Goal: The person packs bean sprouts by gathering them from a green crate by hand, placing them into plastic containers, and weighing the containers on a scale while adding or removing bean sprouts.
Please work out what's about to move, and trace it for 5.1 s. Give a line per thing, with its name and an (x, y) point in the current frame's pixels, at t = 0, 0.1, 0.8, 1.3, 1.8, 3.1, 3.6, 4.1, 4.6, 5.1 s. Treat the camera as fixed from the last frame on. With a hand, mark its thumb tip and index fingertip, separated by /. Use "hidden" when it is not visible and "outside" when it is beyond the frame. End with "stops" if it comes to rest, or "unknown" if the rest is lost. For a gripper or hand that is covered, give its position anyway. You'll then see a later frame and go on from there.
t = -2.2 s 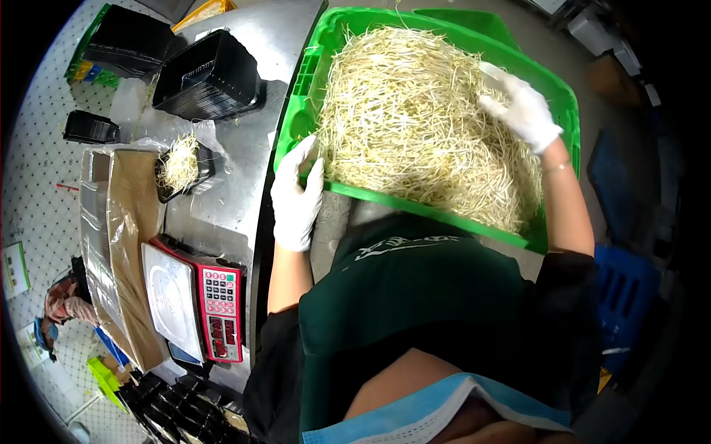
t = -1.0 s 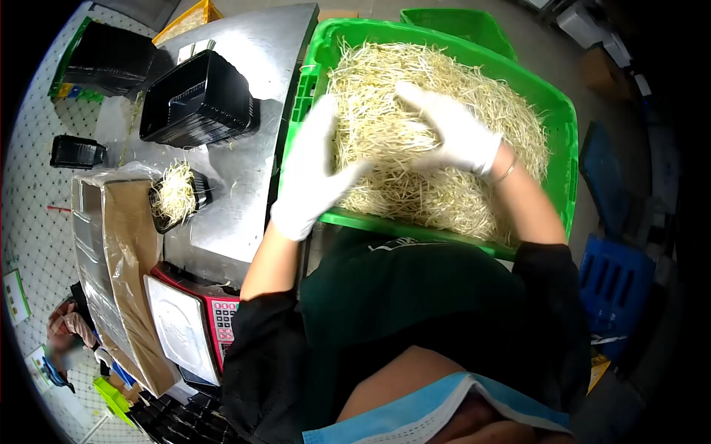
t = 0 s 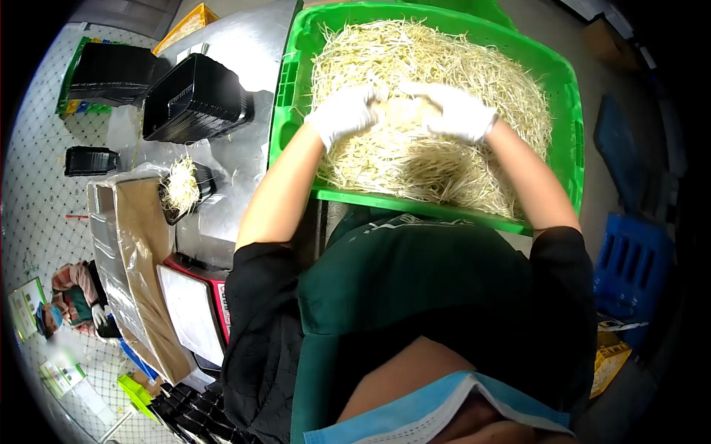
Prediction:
left hand: (378, 126)/(382, 99) (388, 93)/(382, 81) (369, 150)/(386, 103) (394, 143)/(395, 87) (381, 132)/(375, 81) (355, 116)/(354, 82) (352, 113)/(348, 76) (372, 121)/(357, 69) (366, 128)/(375, 93) (402, 134)/(432, 110)
right hand: (413, 125)/(397, 86) (424, 102)/(413, 77) (466, 130)/(457, 70) (492, 72)/(489, 51) (480, 183)/(490, 126) (476, 89)/(485, 88) outside (450, 179)/(452, 99) (510, 94)/(496, 54) (411, 121)/(402, 108)

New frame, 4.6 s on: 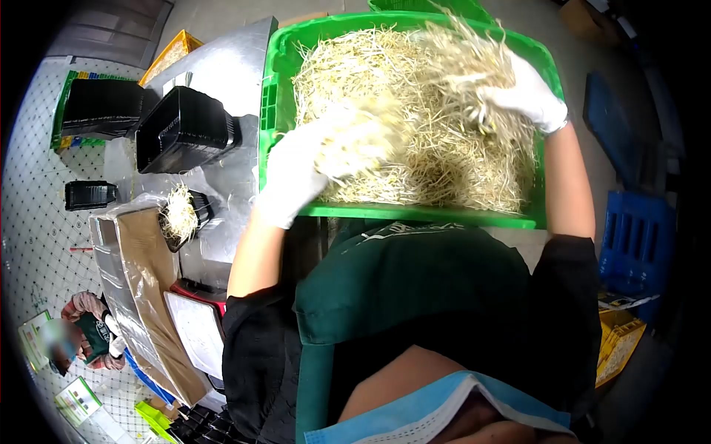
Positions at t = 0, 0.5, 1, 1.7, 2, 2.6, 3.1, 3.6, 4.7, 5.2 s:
black plastic tray: (167, 129) (167, 129) (167, 129) (167, 129) (167, 129) (167, 129) (167, 129) (172, 124) (273, 142) (349, 87)
bunch of bean sprouts: hidden hidden hidden hidden hidden (381, 78) (383, 95) (380, 108) (397, 111) (397, 47)
left hand: (344, 144)/(347, 108) (381, 144)/(406, 117) (400, 139)/(376, 82) (386, 126)/(359, 75) (336, 132)/(332, 93) (390, 192)/(385, 177) (314, 176)/(319, 155) (150, 138)/(144, 142) (220, 177)/(223, 157) (347, 120)/(310, 75)
right hand: (480, 90)/(464, 51) (389, 130)/(379, 118) (418, 156)/(424, 88) (422, 125)/(416, 76) (485, 107)/(465, 72) (361, 83)/(374, 58) (380, 126)/(387, 59) (384, 126)/(386, 63) (405, 135)/(403, 79) (403, 86)/(333, 57)

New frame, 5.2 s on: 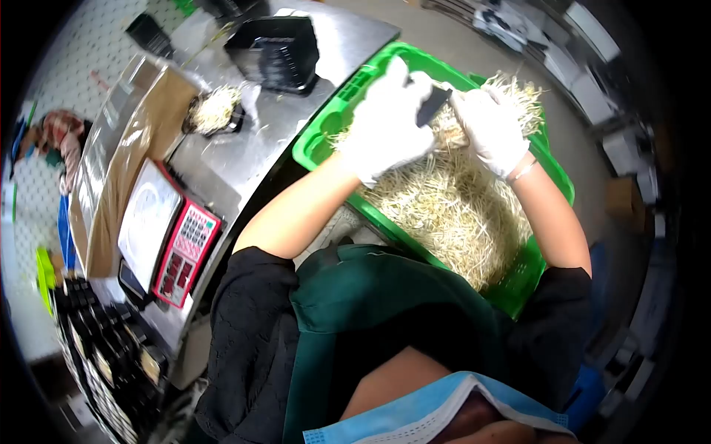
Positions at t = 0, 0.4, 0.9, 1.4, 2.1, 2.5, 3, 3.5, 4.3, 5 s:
black plastic tray: (439, 111) (227, 148) (137, 226) (128, 234) (124, 235) (128, 240) (134, 263) (139, 267) (142, 227) (144, 220)
bunch of bean sprouts: (483, 111) (223, 144) (130, 224) (123, 234) (123, 234) (127, 238) (135, 258) (140, 260) (143, 223) (144, 220)
left hand: (422, 128)/(422, 85) (215, 168)/(188, 140) (118, 250)/(115, 244) (131, 228)/(122, 215) (120, 248)/(108, 244) (134, 242)/(124, 232) (146, 264)/(123, 249) (150, 269)/(127, 256) (146, 231)/(126, 219) (125, 264)/(108, 232)
right hand: (464, 139)/(441, 87) (217, 172)/(206, 126) (133, 255)/(123, 232) (137, 223)/(129, 208) (217, 99)/(208, 88) (116, 218)/(114, 199) (108, 193)/(108, 188) (131, 219)/(126, 221) (188, 178)/(190, 173) (142, 132)/(139, 128)

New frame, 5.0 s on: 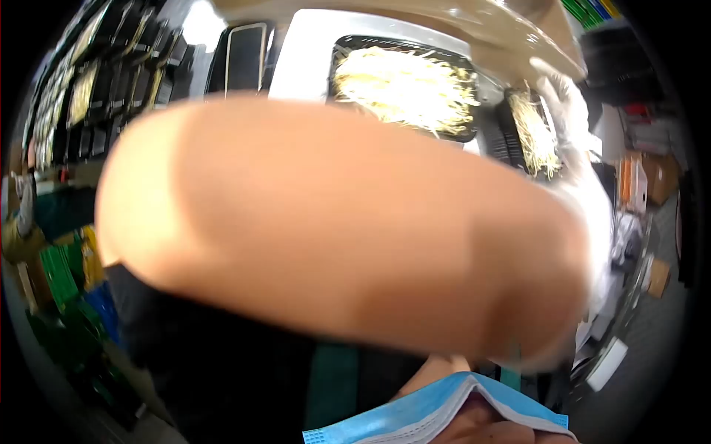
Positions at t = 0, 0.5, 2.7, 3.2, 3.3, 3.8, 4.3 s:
clear plastic lid: hidden hidden (416, 77) (405, 90) (405, 90) (400, 87) (401, 82)
left hand: (457, 263)/(528, 221) (353, 215)/(395, 153) (354, 63)/(362, 48) (354, 43)/(347, 19) (355, 45)/(347, 20) (371, 65)/(375, 52) (259, 65)/(276, 67)
right hand: (541, 78)/(538, 62) outside (502, 84)/(516, 64) (459, 69)/(452, 60) (453, 69)/(451, 61) (437, 72)/(446, 37) (507, 104)/(508, 86)

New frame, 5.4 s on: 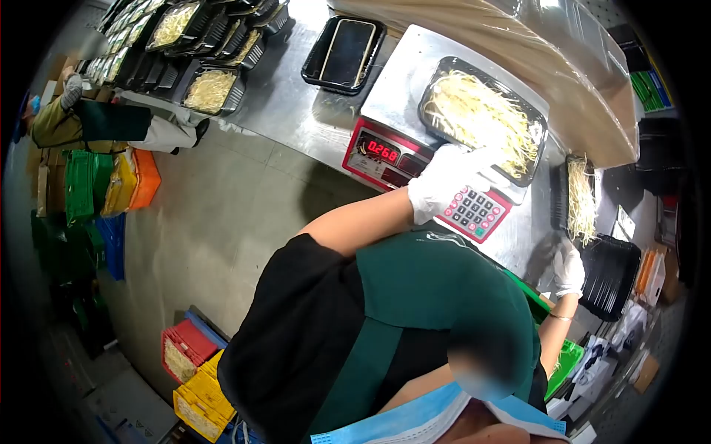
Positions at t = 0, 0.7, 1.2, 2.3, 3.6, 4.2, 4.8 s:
black plastic tray: (483, 121) (198, 88) (200, 77) hidden hidden hidden hidden
clear plastic lid: (484, 119) (196, 85) (199, 75) hidden hidden hidden hidden
bunch of bean sprouts: (482, 121) (196, 86) (199, 76) hidden hidden hidden hidden
left hand: (492, 152)/(499, 163) (185, 95)/(191, 100) (174, 86)/(188, 72) (287, 23)/(280, 12) (509, 403)/(511, 412) (492, 392)/(525, 399) (495, 393)/(523, 404)
right hand: (558, 252)/(562, 235) (604, 208)/(609, 200) (599, 236)/(606, 226) (549, 317)/(564, 311) (457, 422)/(471, 417) (455, 417)/(478, 425) (456, 418)/(486, 424)

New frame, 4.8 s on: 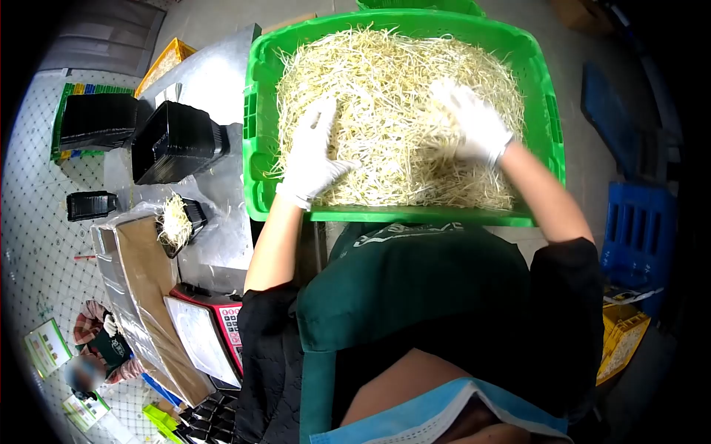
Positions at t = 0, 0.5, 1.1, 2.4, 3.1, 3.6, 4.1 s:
left hand: (357, 162)/(337, 99) (359, 161)/(327, 103) (309, 185)/(280, 147) (334, 164)/(321, 116) (314, 173)/(273, 132) (249, 199)/(235, 182) (310, 152)/(269, 105)
right hand: (456, 151)/(438, 89) (474, 106)/(468, 86) (396, 57)/(392, 45) (485, 198)/(478, 138) (515, 151)/(505, 119) (385, 106)/(365, 34) (405, 99)/(399, 49)

